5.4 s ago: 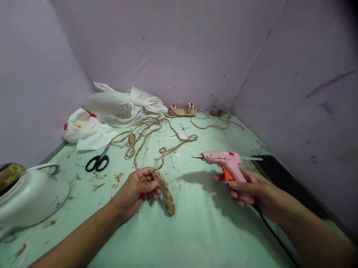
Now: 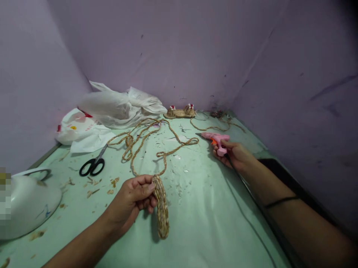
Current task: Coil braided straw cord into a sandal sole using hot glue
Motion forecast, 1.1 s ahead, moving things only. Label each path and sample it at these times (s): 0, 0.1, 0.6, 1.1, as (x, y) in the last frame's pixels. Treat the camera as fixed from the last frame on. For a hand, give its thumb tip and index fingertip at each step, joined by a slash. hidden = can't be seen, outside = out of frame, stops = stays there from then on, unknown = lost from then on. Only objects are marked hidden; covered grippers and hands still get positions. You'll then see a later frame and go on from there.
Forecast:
right hand: (217, 141)/(216, 143) (217, 143)/(217, 145) (160, 161)/(151, 163) (175, 164)/(182, 168)

